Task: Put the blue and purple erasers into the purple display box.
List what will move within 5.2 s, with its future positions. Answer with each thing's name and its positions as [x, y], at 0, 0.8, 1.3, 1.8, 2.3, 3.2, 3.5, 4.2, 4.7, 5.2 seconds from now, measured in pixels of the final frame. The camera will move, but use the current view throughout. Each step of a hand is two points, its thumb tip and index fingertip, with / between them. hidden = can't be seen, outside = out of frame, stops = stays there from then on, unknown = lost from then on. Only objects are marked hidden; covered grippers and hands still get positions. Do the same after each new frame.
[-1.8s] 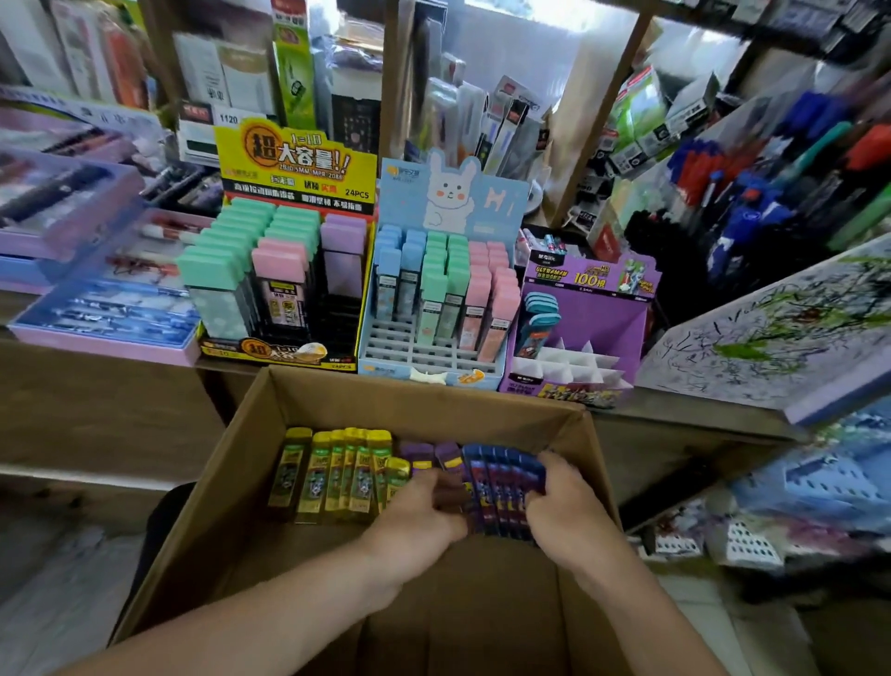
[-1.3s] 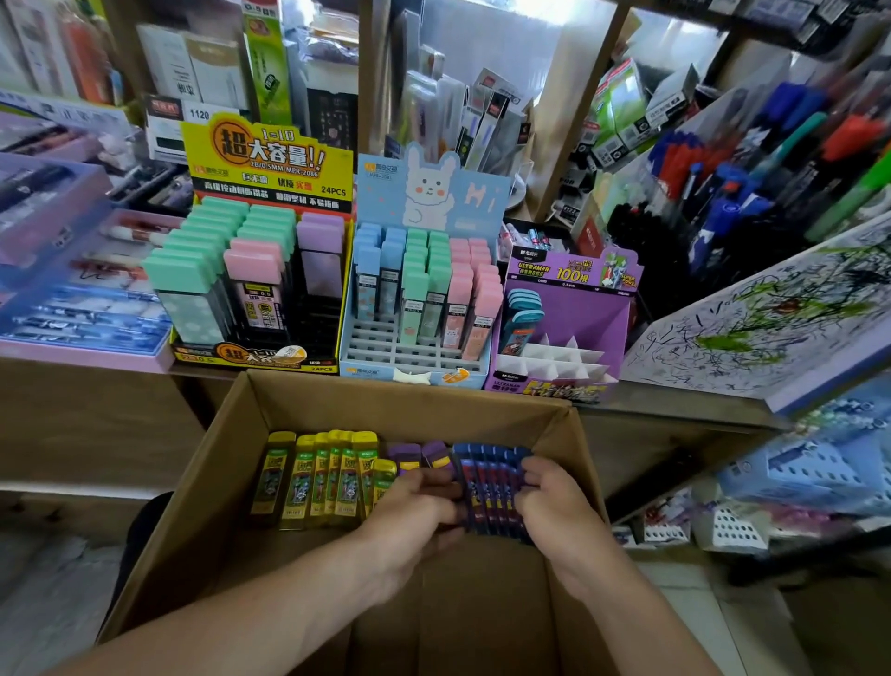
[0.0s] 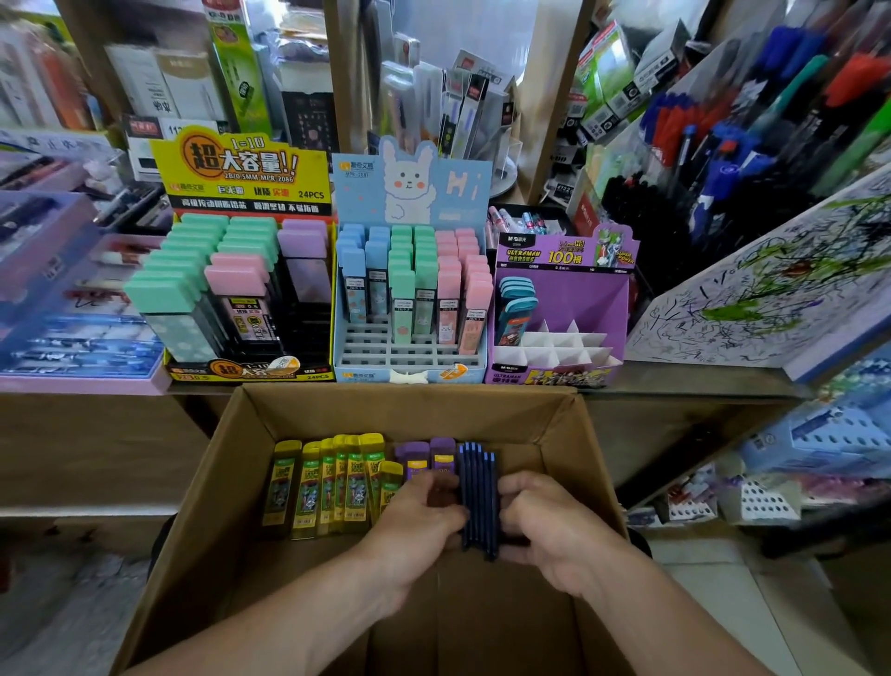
bunch of blue erasers: [477, 499] [459, 488] [442, 475] [421, 448] [405, 435] [393, 434] [393, 437] [399, 440] [399, 442] [403, 450]
blue eraser: hidden hidden hidden [442, 429] [474, 398] [572, 278] [551, 286] [543, 282] [542, 274] [542, 274]
blue eraser: hidden hidden hidden hidden hidden [418, 423] [418, 427] [422, 431] [423, 431] [450, 427]
left hand: [467, 515]/[471, 484] [457, 495]/[451, 473] [463, 478]/[435, 452] [457, 443]/[452, 426] [441, 431]/[432, 410] [421, 419]/[431, 411] [423, 421]/[433, 416] [425, 422]/[437, 416] [424, 445]/[446, 436] [431, 441]/[433, 435]
right hand: [500, 517]/[482, 492] [475, 493]/[476, 465] [454, 478]/[447, 456] [444, 435]/[442, 433] [477, 402]/[474, 403] [580, 297]/[579, 288] [553, 311]/[552, 313] [549, 300]/[563, 332] [490, 370]/[483, 378] [449, 418]/[456, 432]

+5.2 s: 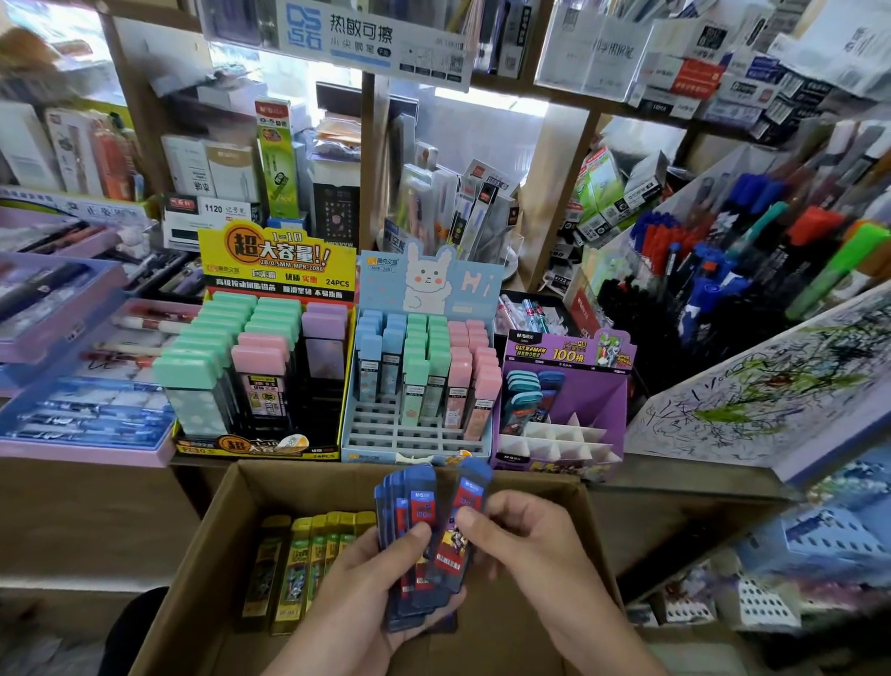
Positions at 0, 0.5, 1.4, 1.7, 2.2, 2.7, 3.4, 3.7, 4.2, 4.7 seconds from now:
bunch of blue erasers: [408, 544] [396, 536] [399, 536] [398, 528] [406, 533] stops
blue eraser: [461, 524] [594, 407] [549, 397] [555, 390] [560, 384] stops
blue eraser: hidden [416, 527] [420, 524] [421, 519] [434, 520] [461, 517] [574, 394] [558, 398] [550, 401] [555, 396]
blue eraser: hidden hidden hidden hidden hidden hidden [415, 540] [413, 539] [418, 537] [435, 535]
left hand: [438, 536]/[438, 527] [422, 521]/[429, 522] [432, 538]/[438, 528] [433, 538]/[441, 534] [444, 532]/[453, 542] [442, 549]/[451, 547] [433, 529]/[451, 541] [436, 529]/[448, 539] [435, 531]/[451, 539] [444, 539]/[451, 531]
right hand: [457, 512]/[462, 526] [594, 420]/[590, 418] [543, 404]/[554, 423] [549, 409]/[561, 409] [466, 502]/[462, 508] [458, 521]/[459, 528] [570, 408]/[569, 405] [550, 410]/[558, 431] [539, 418]/[554, 428] [505, 461]/[506, 477]

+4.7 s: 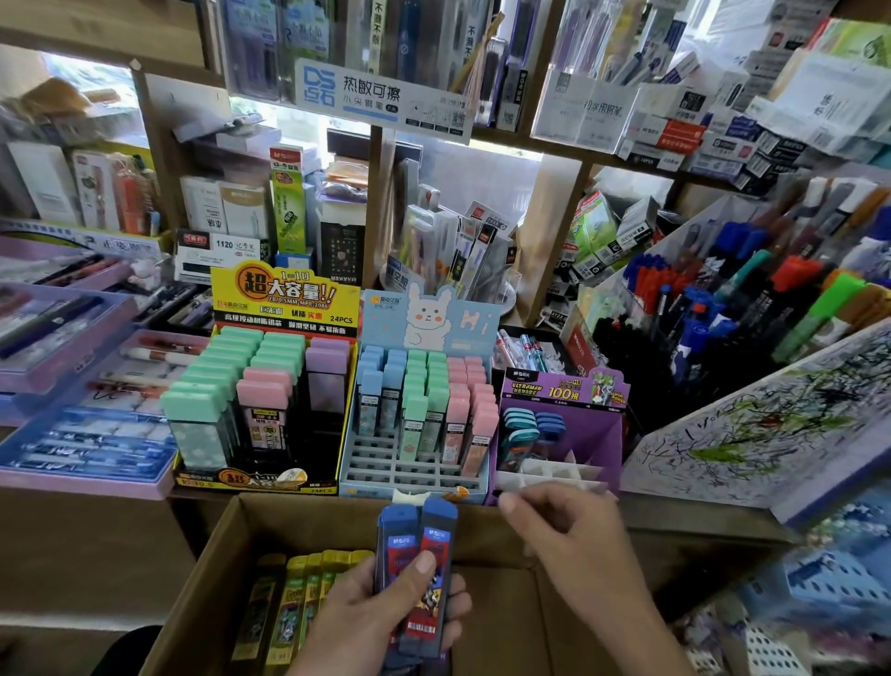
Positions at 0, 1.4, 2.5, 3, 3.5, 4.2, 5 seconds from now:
bunch of blue erasers: [404, 578] [395, 584] [395, 574] [396, 579] [391, 591] [393, 587] [435, 544]
blue eraser: [430, 576] [558, 448] stops
blue eraser: hidden [402, 584] [425, 584] [434, 588] [569, 468] [546, 448] [557, 446]
left hand: [439, 579]/[446, 570] [418, 564]/[437, 579] [439, 579]/[448, 577] [422, 565]/[434, 587] [404, 542]/[436, 579] [407, 545]/[430, 584] [445, 541]/[460, 510]
right hand: [501, 499]/[502, 515] [557, 461]/[554, 459] [503, 505]/[504, 534] [437, 579]/[440, 587] [568, 488]/[565, 479] [543, 459]/[551, 474] [503, 569]/[511, 575]

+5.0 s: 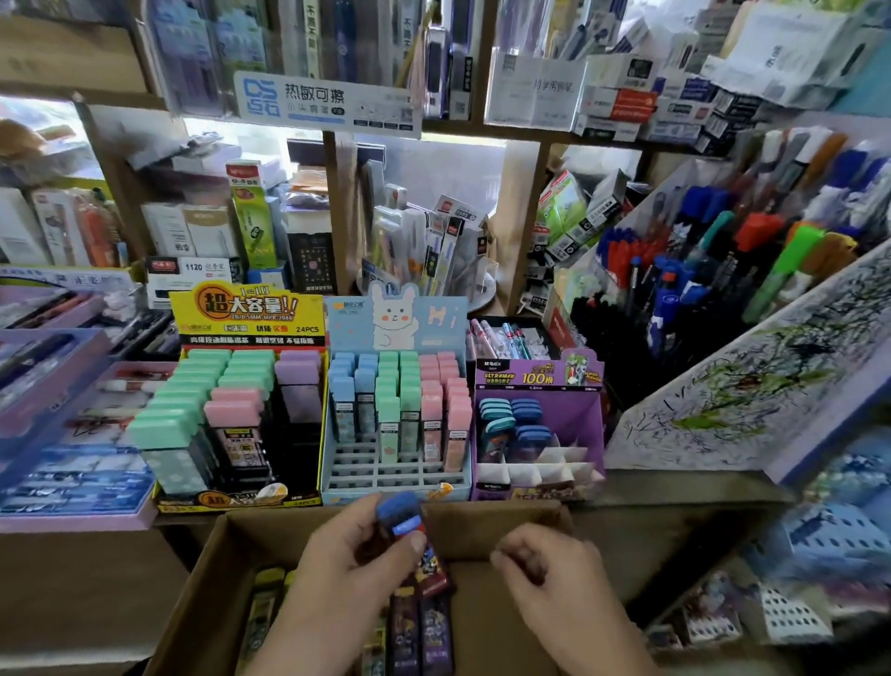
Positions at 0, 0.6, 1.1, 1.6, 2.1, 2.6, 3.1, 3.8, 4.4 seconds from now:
bunch of blue erasers: [414, 544] [505, 446] [528, 422] [524, 431] [529, 439] stops
purple eraser: [436, 634] [436, 634] [436, 634] [436, 634] [436, 634] [436, 634] [410, 607] [413, 638] [395, 670]
purple eraser: [405, 634] [405, 634] [405, 634] [405, 634] [405, 634] [405, 634] [382, 619] [386, 635] outside
left hand: [423, 540]/[434, 508] [512, 437]/[514, 431] [536, 416]/[532, 394] [527, 449]/[516, 388] [445, 458]/[452, 435] [397, 649]/[403, 620] [367, 643]/[364, 598] [360, 663]/[370, 618] outside/[396, 638]
right hand: [491, 560]/[498, 566] [476, 606]/[484, 613] [475, 608]/[475, 609] [478, 606]/[475, 609] [473, 603]/[482, 612] [419, 623]/[434, 608] [382, 644]/[409, 597] [388, 652]/[373, 576] [402, 675]/[405, 580]

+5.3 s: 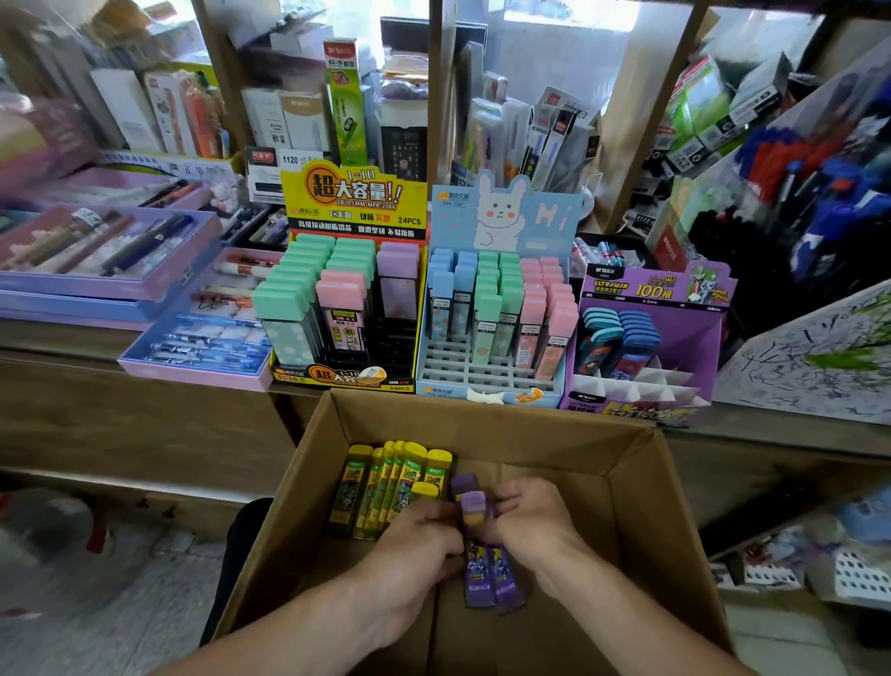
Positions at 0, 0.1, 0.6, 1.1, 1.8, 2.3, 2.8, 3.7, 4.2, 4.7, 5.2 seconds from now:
purple eraser: [476, 549] [477, 546] [487, 516] [520, 483] [696, 369] [677, 336] [672, 337] [669, 330] stops
purple eraser: [503, 571] [506, 567] [500, 567] [496, 532] [487, 465] [490, 472] [496, 474] [534, 462] [599, 423] [712, 330] [671, 338]
purple eraser: [464, 491] [463, 488] [477, 464] [482, 443] [461, 415] [464, 423] [470, 423] [481, 425] [483, 440] [490, 449] [497, 452]
left hand: [461, 555]/[474, 515] [464, 553]/[476, 516] [492, 499]/[486, 500] [517, 472]/[528, 474] [508, 451]/[520, 458] [506, 471]/[520, 468] [512, 473]/[525, 471] [543, 465]/[546, 457] [503, 430]/[537, 468] [504, 449]/[510, 456] [520, 468]/[528, 454]
right hand: [472, 544]/[479, 517] [474, 541]/[475, 519] [491, 500]/[473, 485] [529, 461]/[516, 416] [718, 370]/[722, 354] [692, 333]/[685, 319] [668, 330]/[678, 367] [559, 436]/[551, 447] [612, 421]/[608, 426] [718, 336]/[723, 338] [672, 339]/[669, 342]

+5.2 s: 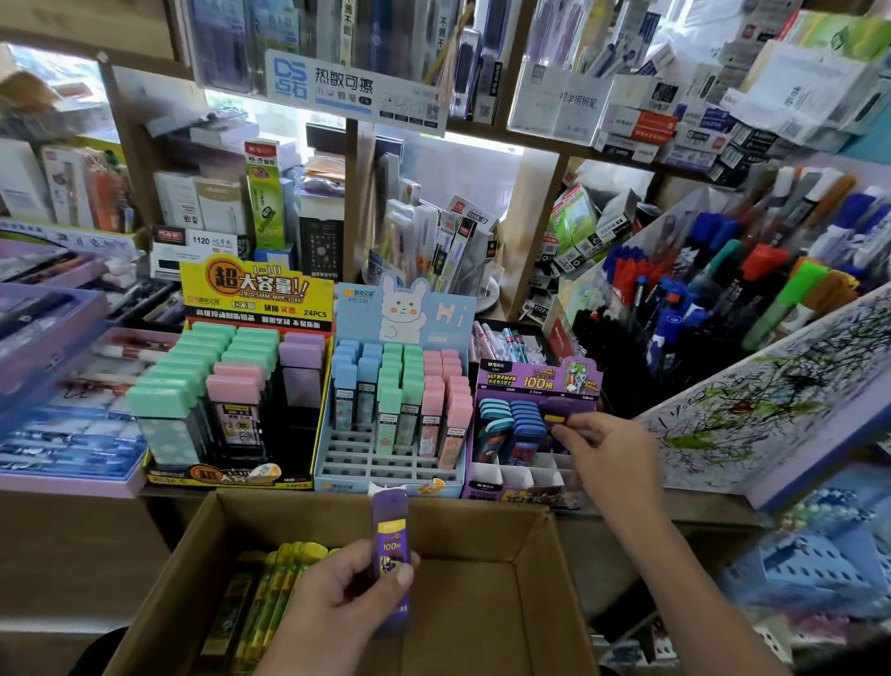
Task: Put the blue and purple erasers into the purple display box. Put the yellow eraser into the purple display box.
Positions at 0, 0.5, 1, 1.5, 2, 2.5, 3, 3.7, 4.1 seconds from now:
purple eraser: [391, 556] [395, 556] [435, 479] [545, 414] [564, 406] [559, 415] [559, 418] [553, 435] [553, 435]
left hand: [414, 573]/[422, 556] [410, 563]/[416, 550] [452, 484]/[464, 462] [555, 414]/[556, 401] [568, 402]/[572, 391] [563, 411]/[580, 387] [566, 407]/[576, 387] [504, 381]/[511, 385] [327, 533]/[328, 502]
right hand: [558, 426]/[555, 429] [554, 440]/[556, 441] [491, 536]/[494, 542] [462, 626]/[471, 601] [467, 624]/[470, 599] [463, 628]/[466, 593] [462, 630]/[462, 592] [455, 623]/[462, 589] [406, 634]/[407, 604]

